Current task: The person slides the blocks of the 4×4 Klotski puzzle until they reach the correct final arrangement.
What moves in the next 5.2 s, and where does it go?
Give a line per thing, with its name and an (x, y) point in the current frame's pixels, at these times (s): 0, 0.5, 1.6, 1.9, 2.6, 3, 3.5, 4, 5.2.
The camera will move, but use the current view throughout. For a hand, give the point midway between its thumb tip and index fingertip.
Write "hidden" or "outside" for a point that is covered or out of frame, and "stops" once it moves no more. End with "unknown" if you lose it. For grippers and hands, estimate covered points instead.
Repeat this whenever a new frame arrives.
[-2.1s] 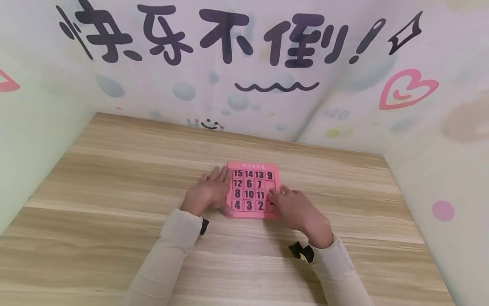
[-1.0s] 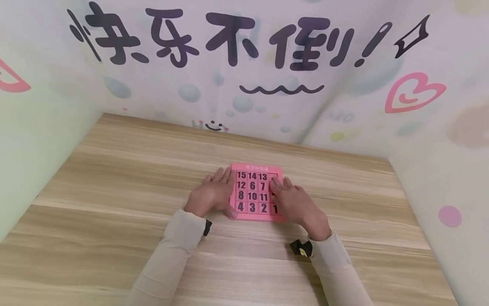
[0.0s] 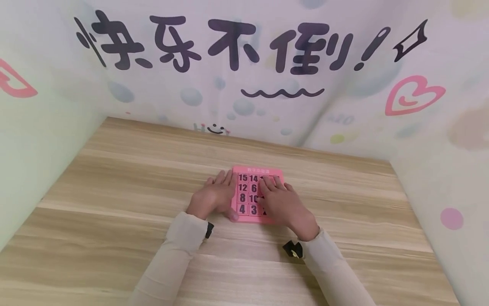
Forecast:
pink number tile 13: (264, 179) (267, 180) (274, 180) stops
pink number tile 14: (254, 178) (254, 178) (253, 179) (254, 179) (254, 179) (255, 179) (263, 180) hidden (264, 179)
right hand: (258, 190) (259, 190) (249, 189) (250, 189) (249, 186) (252, 187) (260, 187) (242, 186) (246, 187)

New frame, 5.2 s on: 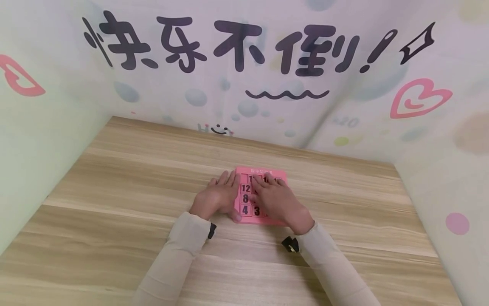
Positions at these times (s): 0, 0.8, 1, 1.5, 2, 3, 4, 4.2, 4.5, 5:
pink number tile 12: (246, 189) (246, 189) (246, 188) (246, 186) (246, 184) (246, 178) stops
pink number tile 8: (245, 199) (245, 199) (245, 199) (245, 199) (246, 199) (246, 198) (246, 194) (246, 190) stops
right hand: (249, 188) (249, 193) (244, 200) (243, 197) unknown

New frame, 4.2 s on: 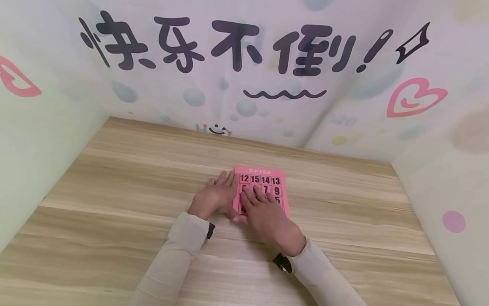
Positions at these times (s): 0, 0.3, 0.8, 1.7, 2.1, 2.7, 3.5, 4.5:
pink number tile 3: (255, 211) (255, 211) (255, 211) (256, 210) (256, 210) (248, 210) (244, 210) (244, 210)
pink number tile 2: hidden hidden (267, 210) (267, 210) (267, 210) (266, 210) (265, 211) (256, 211)
right hand: (237, 206) (237, 206) (237, 227) (239, 216) (253, 225) (244, 226) (261, 222) (252, 225)

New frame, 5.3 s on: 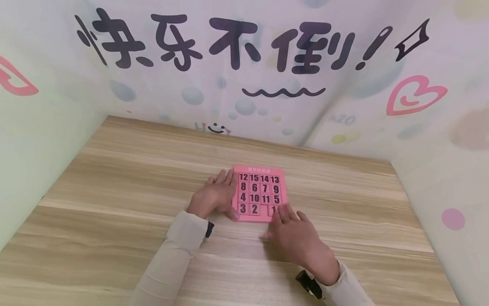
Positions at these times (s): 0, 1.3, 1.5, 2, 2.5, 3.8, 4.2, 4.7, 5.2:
pink number tile 9: (276, 190) (276, 190) (276, 189) (277, 198) hidden hidden (277, 200) stops
right hand: (269, 222) (269, 197) (268, 198) (268, 204) (268, 208) (276, 191) (275, 195) (269, 190) (263, 187)

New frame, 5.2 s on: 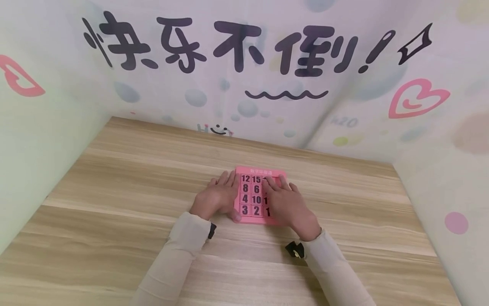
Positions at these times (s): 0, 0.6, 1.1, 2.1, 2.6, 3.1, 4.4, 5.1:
pink number tile 15: (256, 179) (256, 179) (256, 179) (258, 179) (263, 180) stops
pink number tile 12: (245, 178) (245, 178) (245, 178) (246, 179) (250, 178) (250, 179) (255, 179) (256, 180)
right hand: (265, 189) (271, 188) (276, 189) (248, 189) (257, 188) (260, 189) (254, 188) (252, 211)

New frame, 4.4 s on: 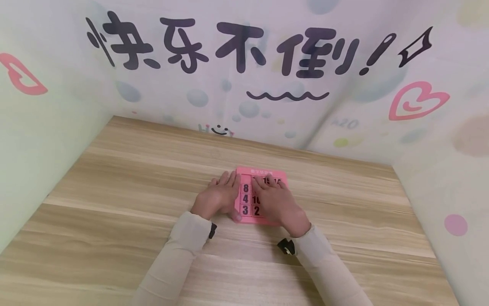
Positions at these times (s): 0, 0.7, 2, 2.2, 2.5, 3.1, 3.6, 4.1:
pink number tile 8: (246, 189) (246, 189) (246, 180) stops
pink number tile 4: (245, 199) (245, 199) (246, 190) stops
pink number tile 3: (245, 210) (245, 210) (245, 200) stops
right hand: (254, 188) (252, 211) (248, 216) (248, 215) (252, 213) (283, 222) (278, 224) (271, 224)

